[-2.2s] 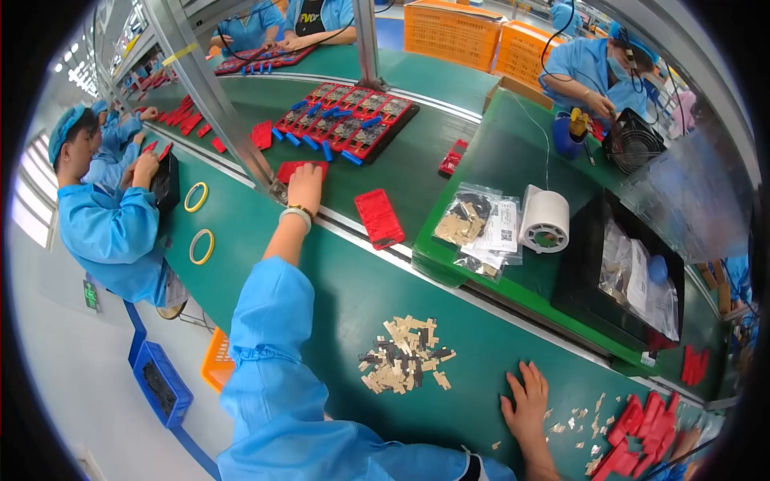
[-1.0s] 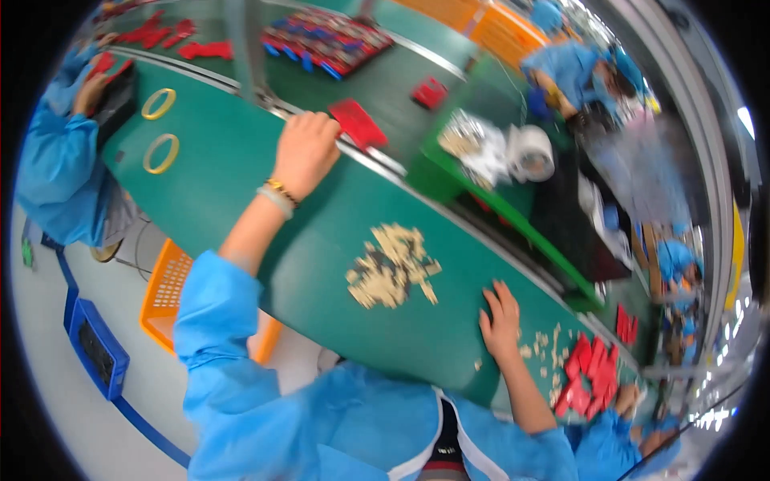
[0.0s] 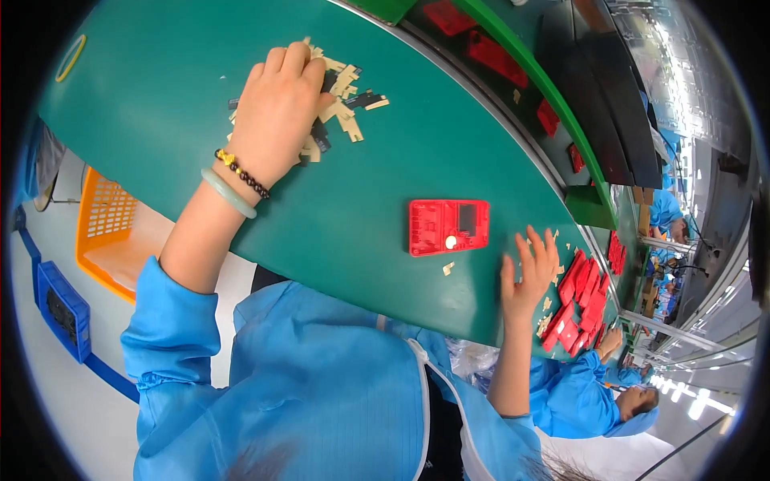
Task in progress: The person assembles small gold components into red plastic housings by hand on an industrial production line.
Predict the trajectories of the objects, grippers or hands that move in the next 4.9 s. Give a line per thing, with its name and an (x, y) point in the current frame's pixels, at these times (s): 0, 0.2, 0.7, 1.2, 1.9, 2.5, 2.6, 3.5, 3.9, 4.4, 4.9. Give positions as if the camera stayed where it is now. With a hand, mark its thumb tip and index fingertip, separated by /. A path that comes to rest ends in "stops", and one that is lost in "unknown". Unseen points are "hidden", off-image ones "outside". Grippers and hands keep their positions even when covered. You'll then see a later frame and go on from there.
red plastic housing with window and gold disc: (449, 227) (449, 227) (451, 234) (461, 265) (461, 265) (461, 265) (461, 265) (463, 234) (464, 223) (456, 230) (458, 252)
small gold and black adhesive piece: hidden hidden (266, 90) (458, 182) (475, 222) (483, 201) (483, 222) hidden hidden hidden hidden
left hand: (319, 83)/(316, 70) (330, 86)/(320, 77) (289, 95)/(287, 84) (442, 184)/(449, 178) (458, 209)/(456, 215) (468, 211)/(467, 210) (481, 245)/(485, 241) (476, 221)/(479, 216) (458, 212)/(456, 205) (440, 235)/(474, 202) (473, 230)/(474, 219)
right hand: (511, 256)/(521, 235) (507, 250)/(517, 229) (447, 267)/(442, 237) (456, 224)/(471, 194) (495, 247)/(507, 233) (492, 228)/(499, 216) (490, 226)/(491, 213) (486, 244)/(498, 242) (480, 239)/(497, 227) (497, 223)/(502, 220) (470, 234)/(479, 228)

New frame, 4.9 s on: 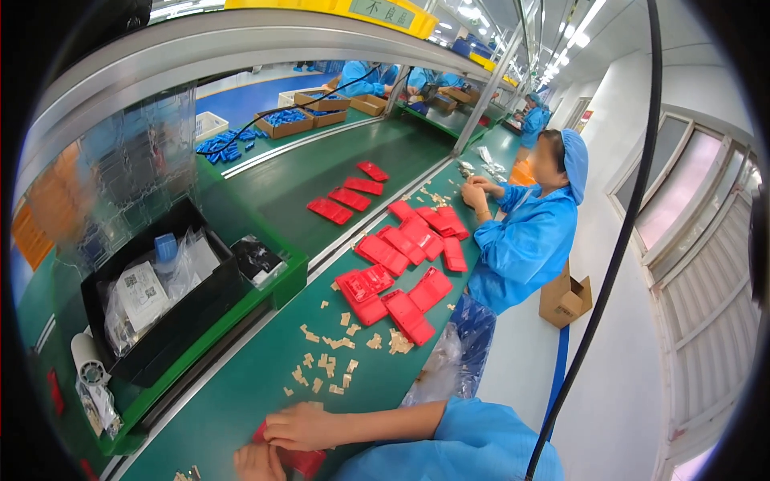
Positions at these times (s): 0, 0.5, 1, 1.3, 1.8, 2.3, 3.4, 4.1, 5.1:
small gold and black adhesive piece: hidden hidden (372, 263) (279, 413) (272, 423) (269, 422) hidden hidden hidden
left hand: (273, 446)/(267, 438) (290, 465)/(265, 446) (307, 467)/(278, 440) (313, 458)/(280, 437) (314, 457)/(281, 436) unknown
right hand: (277, 446)/(274, 437) (277, 399)/(281, 399) (377, 265)/(377, 265) (282, 408)/(284, 408) (272, 415)/(275, 413) (269, 416)/(274, 414) (285, 427)/(281, 417) (307, 426)/(297, 421) (307, 453)/(285, 449)

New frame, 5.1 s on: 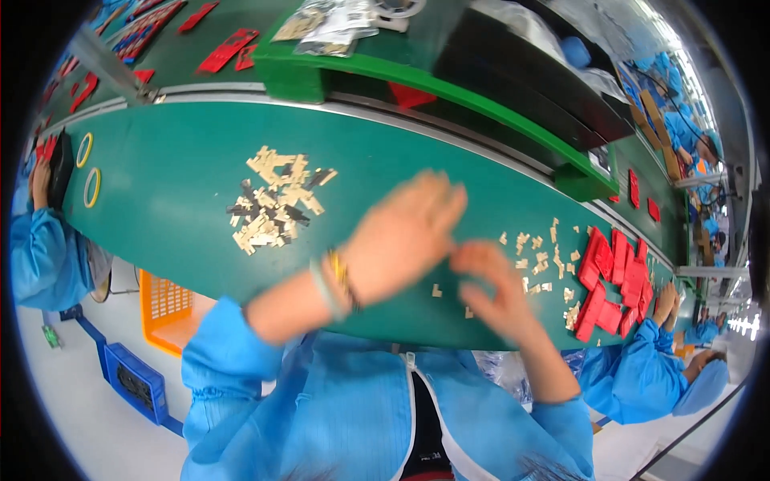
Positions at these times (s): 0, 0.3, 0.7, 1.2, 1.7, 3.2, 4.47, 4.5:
red plastic housing with window: hidden hidden hidden hidden hidden (306, 39) (296, 175) (317, 192)
red plastic back housing: hidden hidden hidden hidden hidden (473, 122) (501, 149) (505, 149)
left hand: (442, 246)/(458, 195) (387, 380)/(404, 354) (368, 362)/(382, 343) (226, 195)/(241, 165) (361, 141)/(378, 101) (288, 77)/(304, 51) (262, 222)/(282, 206) (285, 258)/(309, 241)
right hand: (459, 293)/(454, 267) (418, 381)/(402, 355) (440, 319)/(429, 302) (458, 118)/(463, 120) (467, 127)/(471, 112) (466, 124)/(472, 111) (495, 174)/(491, 155) (496, 168)/(493, 149)

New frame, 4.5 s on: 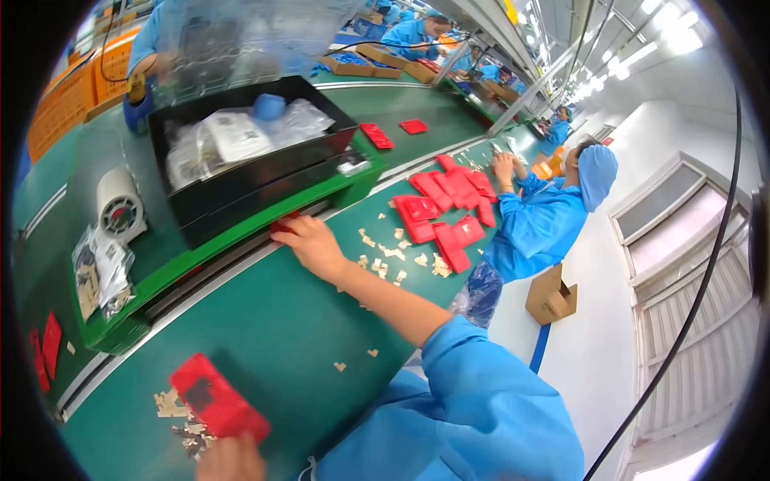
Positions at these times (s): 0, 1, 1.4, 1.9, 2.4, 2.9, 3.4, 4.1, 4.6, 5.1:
red plastic housing with window: (219, 400) (287, 354) (293, 349) (308, 338) (302, 333) stops
red plastic back housing: (284, 225) (360, 271) (358, 278) stops
small gold and black adhesive piece: hidden hidden hidden hidden (262, 353) (302, 325) (291, 335) (314, 339) (331, 342) (300, 330)
left hand: (252, 451)/(249, 429) (180, 422)/(172, 428) (177, 429)/(165, 434) (153, 437)/(151, 437) (263, 354)/(265, 357) (307, 338)/(306, 328) (293, 353)/(297, 350) (345, 367)/(341, 354) (337, 360)/(334, 349) (306, 348)/(295, 332)
right hand: (291, 246)/(277, 236) (354, 333)/(346, 309) (326, 380)/(298, 362) (348, 328)/(333, 297) (327, 368)/(306, 349) (304, 328)/(305, 325) (300, 343)/(304, 327) (399, 252)/(390, 236) (344, 353)/(343, 339) (317, 341)/(312, 330)

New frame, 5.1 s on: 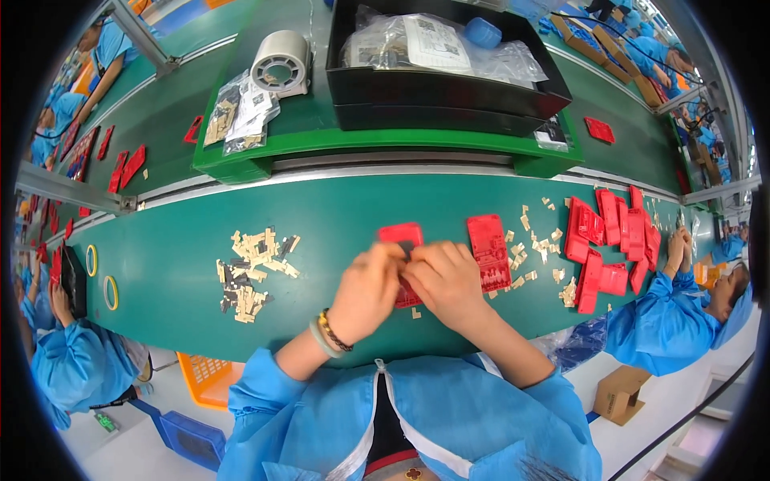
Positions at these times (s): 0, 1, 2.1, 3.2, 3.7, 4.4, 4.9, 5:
red plastic back housing: hidden hidden hidden (390, 152) (400, 257) (384, 267) stops
small gold and black adhesive piece: (403, 259) (400, 232) hidden hidden hidden hidden hidden hidden
small gold and black adhesive piece: hidden hidden hidden hidden (247, 254) (364, 268) (368, 250) (370, 264)
left hand: (397, 277)/(397, 257) (405, 279)/(404, 253) (403, 247)/(402, 226) (273, 261)/(264, 249) (244, 259)/(243, 258) (371, 269)/(370, 263) stops
right hand: (411, 278)/(413, 266) (406, 227)/(412, 229) (414, 310)/(411, 295) (406, 181)/(395, 166) (416, 302)/(410, 292) (381, 271)/(383, 267) (383, 266)/(389, 256) (377, 277)/(383, 268)

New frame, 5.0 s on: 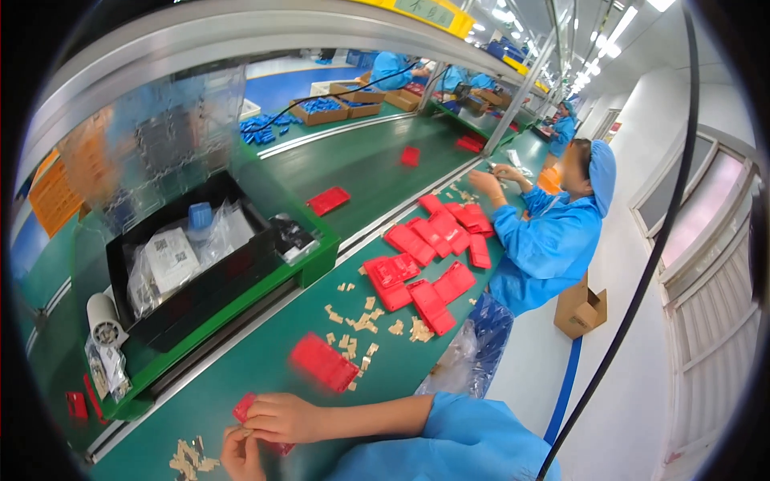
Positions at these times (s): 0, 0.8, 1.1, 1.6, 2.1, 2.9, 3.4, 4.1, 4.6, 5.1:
red plastic back housing: (263, 423) (263, 423) (263, 423) (263, 423) (272, 420) (271, 420) (271, 420) (285, 416) (268, 395) (238, 302)
small gold and black adhesive piece: (247, 429) (278, 432) (291, 432) (284, 433) (252, 396) (250, 400) (252, 399) hidden hidden hidden
left hand: (249, 432)/(249, 424) (291, 452)/(288, 444) (293, 445)/(286, 436) (281, 439)/(272, 424) (281, 428)/(260, 412) (279, 428)/(260, 412) (277, 428)/(258, 410) (268, 398)/(261, 394) (252, 430)/(210, 420) (200, 462)/(179, 451)
right hand: (257, 435)/(253, 427) (298, 396)/(292, 389) (301, 438)/(296, 426) (297, 436)/(286, 431) (254, 393)/(258, 393) (253, 394)/(258, 393) (257, 395)/(257, 392) (314, 428)/(297, 422) (306, 408)/(294, 409) (249, 308)/(237, 287)

